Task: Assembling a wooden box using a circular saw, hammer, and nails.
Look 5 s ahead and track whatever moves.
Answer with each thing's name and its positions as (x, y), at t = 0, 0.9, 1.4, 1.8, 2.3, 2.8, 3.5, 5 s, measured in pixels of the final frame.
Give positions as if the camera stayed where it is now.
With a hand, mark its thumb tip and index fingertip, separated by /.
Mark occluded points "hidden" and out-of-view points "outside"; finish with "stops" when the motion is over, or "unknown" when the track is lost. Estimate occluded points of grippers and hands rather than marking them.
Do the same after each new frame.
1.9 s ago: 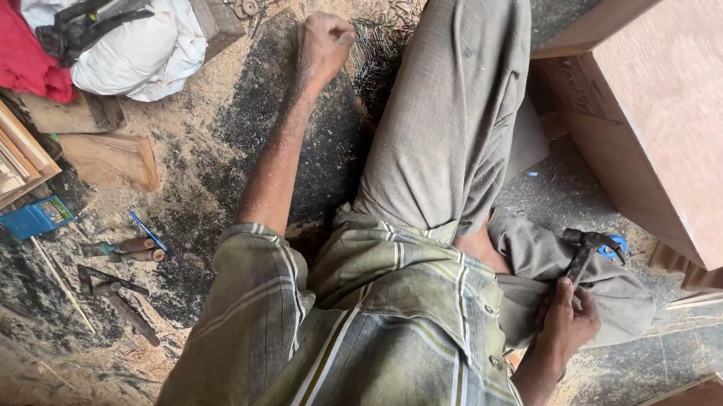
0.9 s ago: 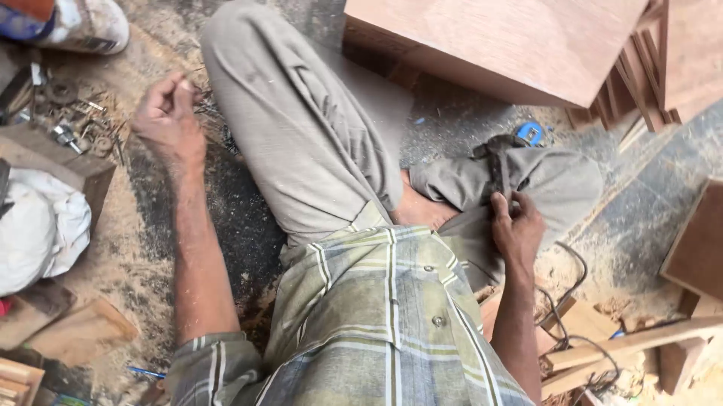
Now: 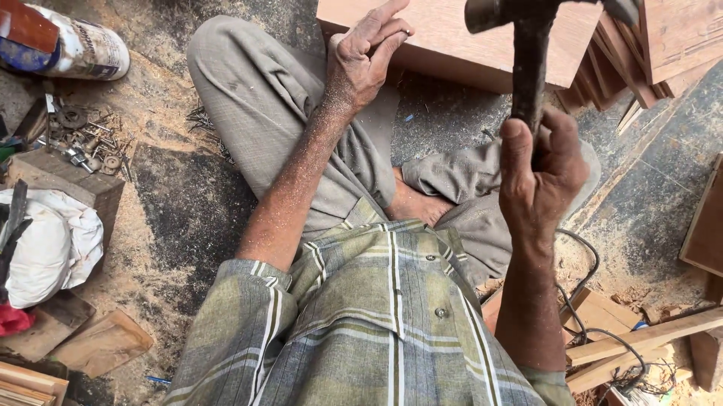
plywood box: (458, 39) (458, 39) (493, 43) (467, 37) (462, 20) (444, 46) (448, 27) outside
claw hammer: (529, 79) (467, 84) (456, 84) (503, 78) (451, 83) (516, 171) (524, 203) (513, 292)
left hand: (403, 34)/outside (398, 39)/(399, 11) (384, 51)/(385, 30) (380, 55)/(380, 31) (370, 48)/(369, 26) (366, 58)/(366, 32) (371, 54)/(369, 29) (501, 87)/(527, 23)
right hand: (514, 125)/(521, 120) (468, 97)/(477, 96) (471, 107)/(475, 102) (495, 111)/(505, 95) (451, 115)/(464, 99) (511, 198)/(516, 197) (517, 224)/(513, 231) (585, 54)/(577, 39)

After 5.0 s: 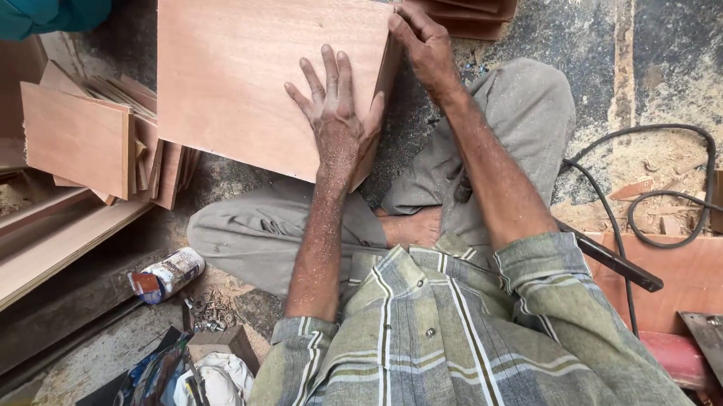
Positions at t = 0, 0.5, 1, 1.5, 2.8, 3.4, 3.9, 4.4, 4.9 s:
plywood box: (277, 85) (278, 92) (287, 97) (315, 149) (285, 161) (285, 161) (285, 161) (285, 161) (290, 152)
claw hammer: (571, 237) (571, 237) (571, 237) (571, 237) (543, 228) (463, 142) (426, 141) (427, 147) (450, 115)
left hand: (379, 96)/(338, 53) (283, 145)/(235, 155) (254, 109)/(205, 104) (255, 210)/(246, 200) (189, 210)/(186, 201) (337, 137)/(317, 121) (339, 136)/(317, 121) (340, 140)/(323, 124) (345, 141)/(333, 126)
right hand: (394, 25)/(392, 8) (390, 26)/(396, 25) (404, 101)/(404, 86) (417, 98)/(416, 92) (503, 223)/(537, 224) (447, 181)/(456, 197) (400, 171)/(408, 147) (400, 169)/(409, 160) (423, 156)/(431, 147)

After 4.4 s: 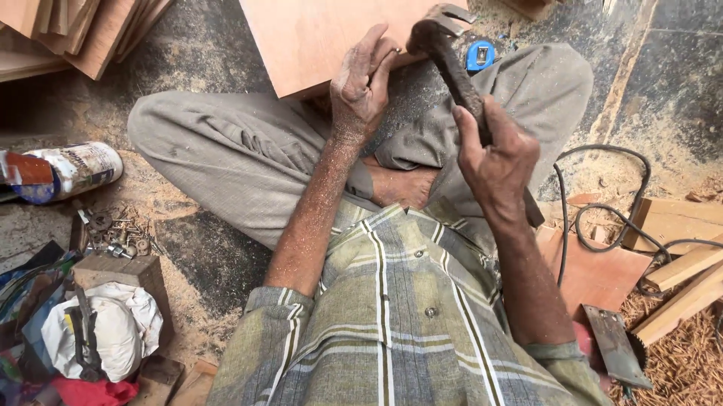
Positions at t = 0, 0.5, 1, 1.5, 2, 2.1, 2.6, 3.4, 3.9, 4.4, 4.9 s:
plywood box: (339, 36) (336, 38) (329, 31) (327, 29) (342, 15) (328, 23) outside outside outside outside outside
claw hammer: (465, 96) (504, 68) (448, 75) (458, 68) (491, 82) (506, 128) (548, 217) stops
left hand: (389, 50)/(382, 20) (385, 55)/(379, 32) (380, 54)/(379, 39) (376, 58)/(375, 26) (365, 62)/(365, 36) (360, 58)/(358, 30) outside outside outside (132, 88)/(114, 76) (206, 125)/(208, 121)
right hand: (460, 106)/(473, 98) (500, 98)/(505, 91) (450, 102)/(459, 86) (449, 90)/(468, 67) (476, 118)/(487, 102) (497, 147)/(499, 138) (480, 49)/(497, 24) outside outside outside (417, 36)/(428, 43)

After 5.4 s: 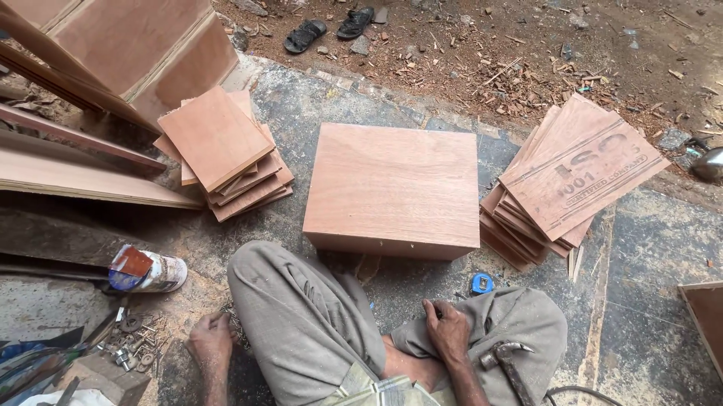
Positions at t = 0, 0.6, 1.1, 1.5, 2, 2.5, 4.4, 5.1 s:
plywood box: (393, 189) (393, 189) (393, 189) (393, 189) (377, 212) (379, 212) (389, 204) (389, 204)
claw hammer: (514, 378) outside (490, 301) (470, 262) (524, 266) (495, 259) (429, 345) (414, 330)
small nail: hidden (389, 224) (425, 229) (425, 229) hidden hidden hidden hidden
left hand: (224, 315)/(220, 312) (383, 225)/(385, 218) (419, 233)/(420, 215) (422, 232)/(424, 219) (415, 238)/(422, 213) (412, 239)/(419, 212) unknown
right hand: (427, 303)/(432, 306) outside (489, 321)/(487, 330) (465, 271)/(477, 265) (497, 274)/(504, 265) (484, 275)/(490, 264) (423, 352)/(434, 352) (407, 345)/(419, 346)

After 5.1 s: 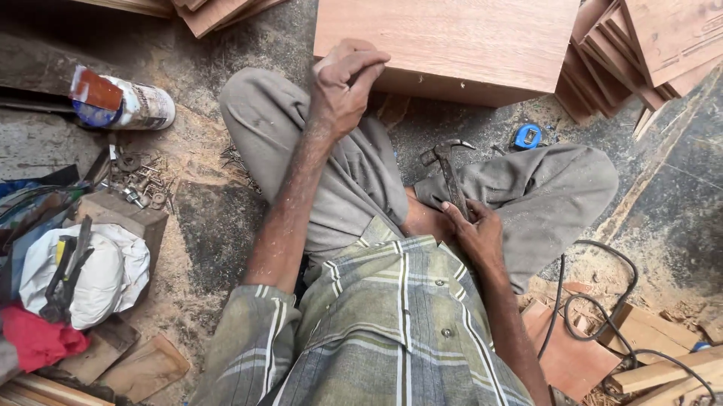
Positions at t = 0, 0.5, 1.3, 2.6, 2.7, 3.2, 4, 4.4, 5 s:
plywood box: (446, 47) (446, 47) (456, 35) (454, 32) (452, 34) outside outside outside (490, 24)
claw hammer: (455, 192) (476, 117) (474, 88) (528, 215) (531, 243) (577, 297) stops
small nail: (385, 62) (403, 52) hidden hidden hidden hidden hidden hidden hidden
left hand: (377, 64)/(383, 60) (397, 54)/(397, 19) (374, 42)/(380, 10) (359, 8)/outside outside outside (423, 10)/outside outside (273, 151)/(259, 140)
right hand: (446, 209)/(457, 208) (476, 145)/(482, 138) (484, 124)/(491, 110) (536, 231)/(538, 244) (541, 253)/(547, 266) (553, 70)/(592, 51) outside (547, 49)/(531, 59) (466, 137)/(473, 131)

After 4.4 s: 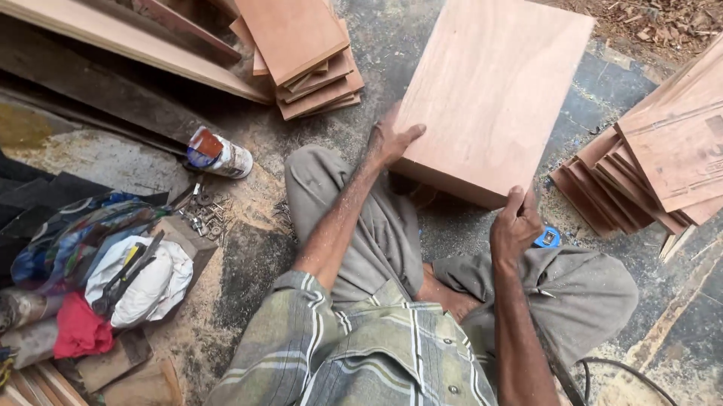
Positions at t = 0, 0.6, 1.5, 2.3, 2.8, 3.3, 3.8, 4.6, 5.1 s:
plywood box: (491, 101) (473, 169) (473, 169) (473, 169) (473, 169) (471, 175) (466, 170) (519, 163) (517, 136)
claw hammer: (548, 350) (548, 350) (548, 350) (527, 271) (494, 209) (491, 210) (491, 201) (554, 295) (634, 366)
small nail: hidden hidden (276, 185) (455, 182) (456, 178) hidden hidden hidden hidden
left hand: (423, 128)/(404, 106) (285, 232)/(275, 221) (273, 189)/(272, 177) (447, 182)/(456, 162) (451, 182)/(461, 165) (445, 195)/(455, 177) (439, 193)/(447, 173) (457, 193)/(466, 180) (474, 133)/(436, 86)
right hand: (520, 194)/(509, 198) (455, 251)/(463, 248) (482, 297)/(487, 295) (518, 304)/(510, 320) (494, 236)/(505, 232) (495, 232)/(501, 232) (483, 228)/(490, 227) (532, 306)/(537, 304) (627, 354)/(635, 354)

